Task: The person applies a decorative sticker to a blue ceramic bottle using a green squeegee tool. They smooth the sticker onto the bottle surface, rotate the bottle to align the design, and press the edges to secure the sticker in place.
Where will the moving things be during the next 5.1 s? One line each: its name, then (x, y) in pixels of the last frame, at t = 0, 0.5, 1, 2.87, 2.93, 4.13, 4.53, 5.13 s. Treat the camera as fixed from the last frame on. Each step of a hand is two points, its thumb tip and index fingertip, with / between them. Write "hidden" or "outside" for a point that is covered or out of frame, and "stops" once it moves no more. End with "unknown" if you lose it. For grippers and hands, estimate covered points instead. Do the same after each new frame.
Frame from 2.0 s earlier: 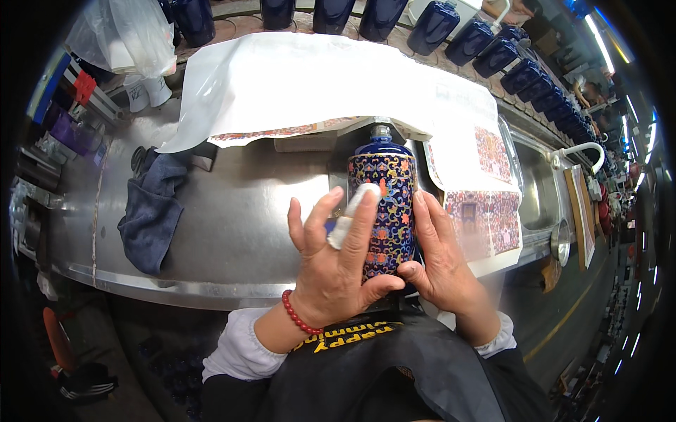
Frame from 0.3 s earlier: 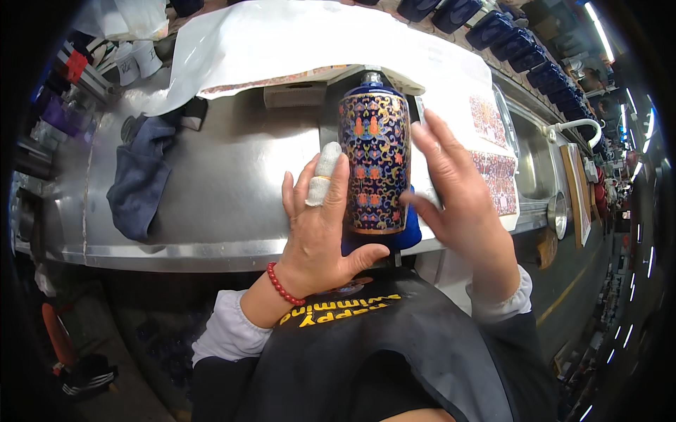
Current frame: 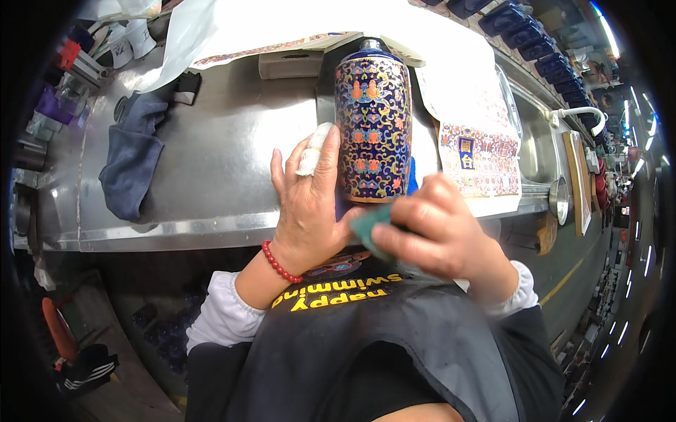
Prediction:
green squeegee: (372, 227) (431, 186) (416, 194) (429, 127) (429, 127) (417, 153) hidden hidden
left hand: (374, 208)/(331, 126) (358, 228)/(370, 198) (348, 217)/(342, 184) (383, 220)/(380, 173) (383, 218)/(380, 171) (372, 226)/(363, 181) (382, 232)/(365, 175) (388, 213)/(385, 148)
right hand: (393, 234)/(381, 220) (427, 195)/(429, 166) (407, 213)/(381, 195) (422, 137)/(427, 109) (422, 136)/(427, 109) (406, 177)/(385, 148) (413, 163)/(392, 130) (420, 149)/(396, 114)

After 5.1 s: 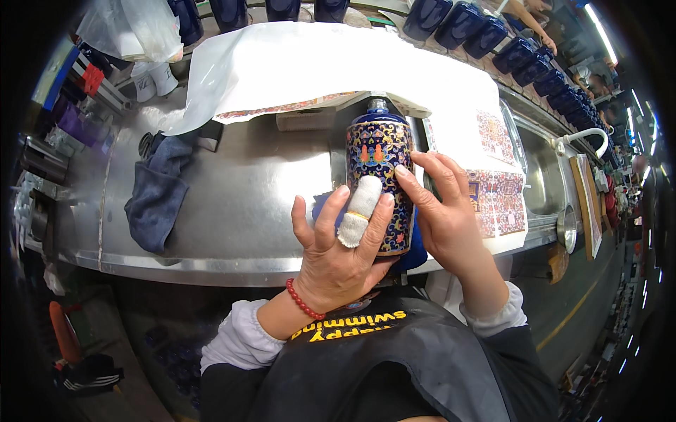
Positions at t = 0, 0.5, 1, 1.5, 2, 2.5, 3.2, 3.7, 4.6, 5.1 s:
green squeegee: hidden hidden (434, 134) hidden hidden hidden (393, 148) (427, 166) (434, 142) hidden
left hand: (395, 260)/(391, 204) (396, 249)/(372, 177) (396, 268)/(358, 174) (400, 216)/(364, 132) (390, 263)/(386, 175) (385, 248)/(357, 166) (391, 245)/(352, 151) (386, 264)/(372, 170) (396, 243)/(356, 134) (375, 252)/(341, 173)
right hand: (424, 201)/(400, 171) (412, 178)/(392, 146) (425, 161)/(411, 123) (410, 166)/(408, 127) (415, 190)/(419, 151) (390, 272)/(398, 227) (407, 160)/(406, 126) (442, 158)/(438, 135) (429, 166)/(418, 126) (414, 233)/(419, 189)

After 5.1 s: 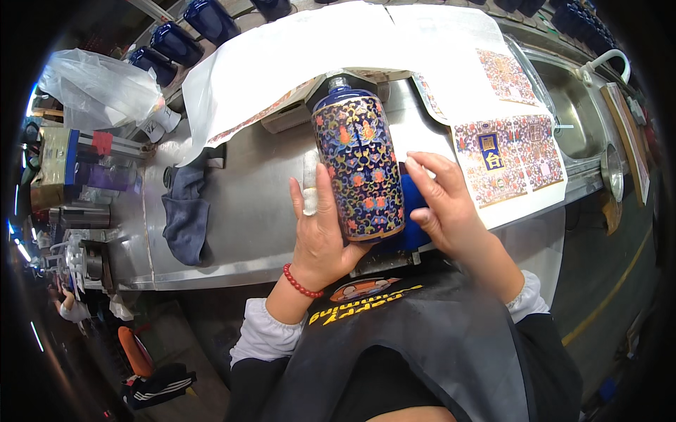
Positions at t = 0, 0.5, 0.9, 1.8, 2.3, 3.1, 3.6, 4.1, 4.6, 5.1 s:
left hand: (381, 234)/(317, 165) (369, 231)/(374, 191) (375, 249)/(376, 219) (363, 269)/(338, 188) (389, 210)/(340, 119) unknown
right hand: (410, 210)/(406, 160) (395, 235)/(396, 180) (395, 234)/(395, 180) (394, 241)/(396, 182) (396, 245)/(396, 187) (397, 245)/(396, 187) (398, 242)/(398, 183) (380, 203)/(374, 136) (382, 202)/(372, 137) (389, 193)/(389, 125)

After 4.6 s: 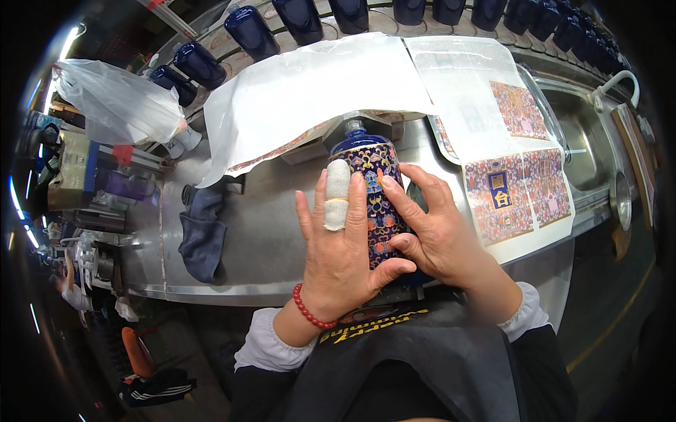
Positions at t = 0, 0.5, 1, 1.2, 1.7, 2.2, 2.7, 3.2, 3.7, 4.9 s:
green squeegee: (415, 195) (415, 196) (416, 197) (417, 210) (419, 216) (421, 214) (421, 216) (420, 221) (420, 224) (429, 233)
left hand: (415, 273)/(355, 176) (423, 287)/(359, 178) (418, 277)/(355, 189) (416, 281)/(356, 193) (409, 289)/(359, 209) (415, 287)/(373, 216) (399, 303)/(353, 224) (401, 292)/(361, 228) (406, 310)/(387, 251) (393, 307)/(383, 267)
right hand: (389, 242)/(383, 181) (396, 235)/(400, 169) (388, 243)/(388, 184) (391, 252)/(383, 199) (397, 258)/(383, 215) (398, 260)/(391, 207) (398, 263)/(395, 208) (398, 263)/(386, 218) (400, 266)/(386, 226) (421, 243)/(424, 227)

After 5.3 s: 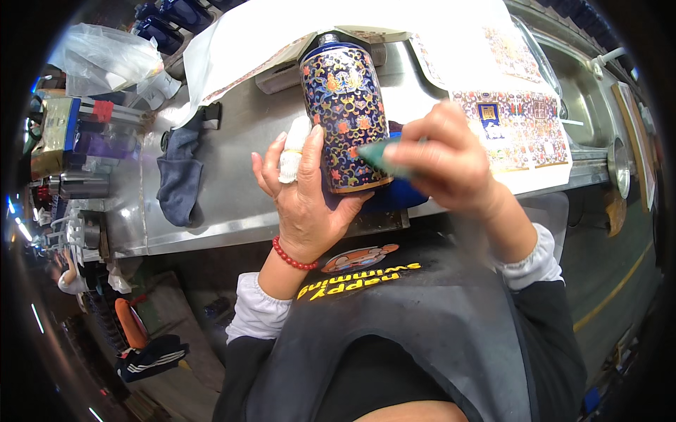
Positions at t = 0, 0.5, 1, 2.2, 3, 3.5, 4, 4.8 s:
green squeegee: (380, 156) (366, 118) (400, 91) (400, 109) (405, 108) (407, 95) (400, 84) (403, 86)
left hand: (367, 191)/(318, 133) (372, 192)/(316, 130) (377, 217)/(332, 132) (380, 198)/(334, 116) (381, 207)/(333, 121) (382, 200)/(332, 126) (381, 212)/(331, 117) (398, 195)/(351, 115)
right hand: (403, 187)/(392, 173) (373, 121)/(357, 102) (397, 84)/(395, 70) (390, 135)/(364, 102) (394, 132)/(363, 101) (397, 121)/(367, 89) (398, 116)/(366, 79) (403, 114)/(367, 82)

